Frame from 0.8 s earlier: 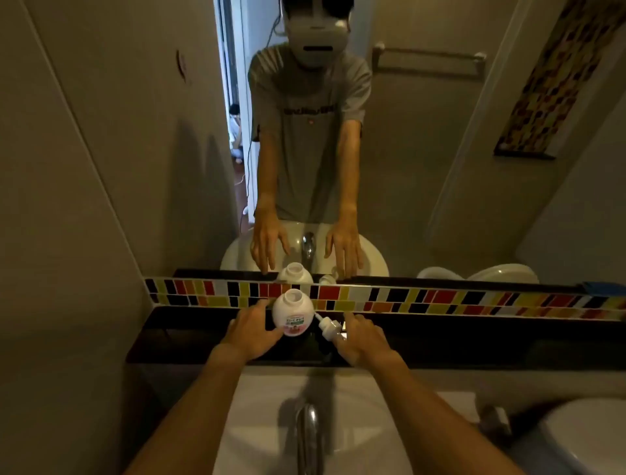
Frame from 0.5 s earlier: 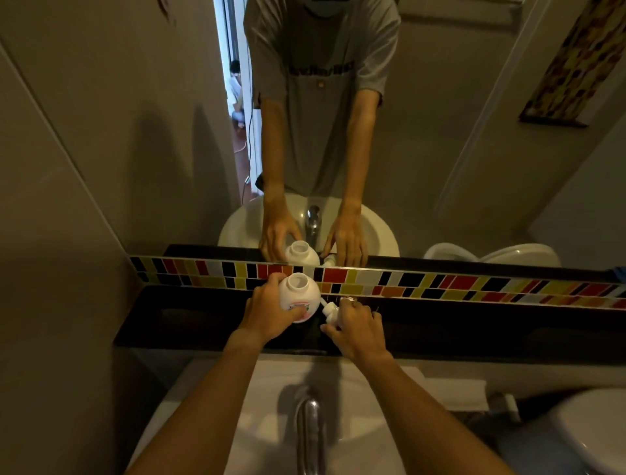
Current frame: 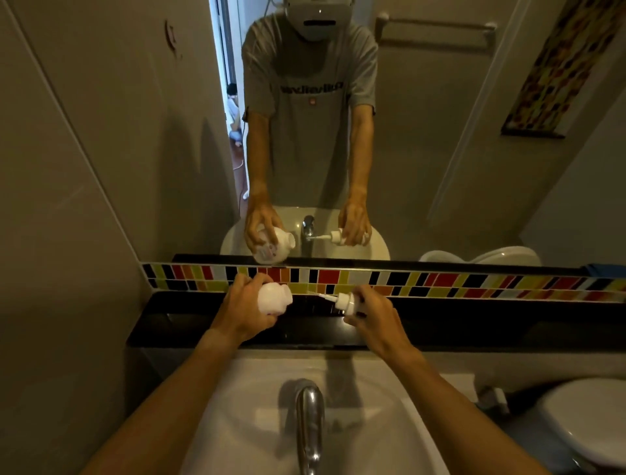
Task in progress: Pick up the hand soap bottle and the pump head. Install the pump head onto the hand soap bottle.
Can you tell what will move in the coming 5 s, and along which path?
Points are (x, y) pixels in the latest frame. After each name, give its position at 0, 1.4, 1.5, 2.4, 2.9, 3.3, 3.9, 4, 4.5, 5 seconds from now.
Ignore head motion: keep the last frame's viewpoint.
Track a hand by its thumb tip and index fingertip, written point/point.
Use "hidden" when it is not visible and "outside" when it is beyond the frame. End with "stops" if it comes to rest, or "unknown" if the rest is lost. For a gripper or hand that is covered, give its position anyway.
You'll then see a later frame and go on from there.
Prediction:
white hand soap bottle: (271, 299) (307, 311) (303, 309) (307, 315) (311, 320) (306, 319) (313, 317) (312, 318) (309, 318) (308, 315)
white soap pump head: (346, 303) (340, 263) (328, 257) (338, 263) (334, 261) (332, 260) (332, 257) (332, 257) (327, 254) (322, 250)
left hand: (281, 321)/(272, 284) (328, 314)/(306, 279) (319, 305)/(300, 279) (323, 313)/(306, 283) (320, 311)/(314, 295) (319, 315)/(306, 285) (325, 312)/(309, 281) (319, 314)/(308, 282) (307, 305)/(306, 282) (304, 303)/(302, 280)
right hand: (344, 320)/(347, 295) (329, 271)/(328, 277) (346, 276)/(337, 281) (328, 265)/(326, 271) (322, 270)/(314, 274) (319, 274)/(314, 274) (338, 225)/(315, 240) (341, 225)/(318, 239) (340, 225)/(314, 237) (334, 220)/(311, 230)

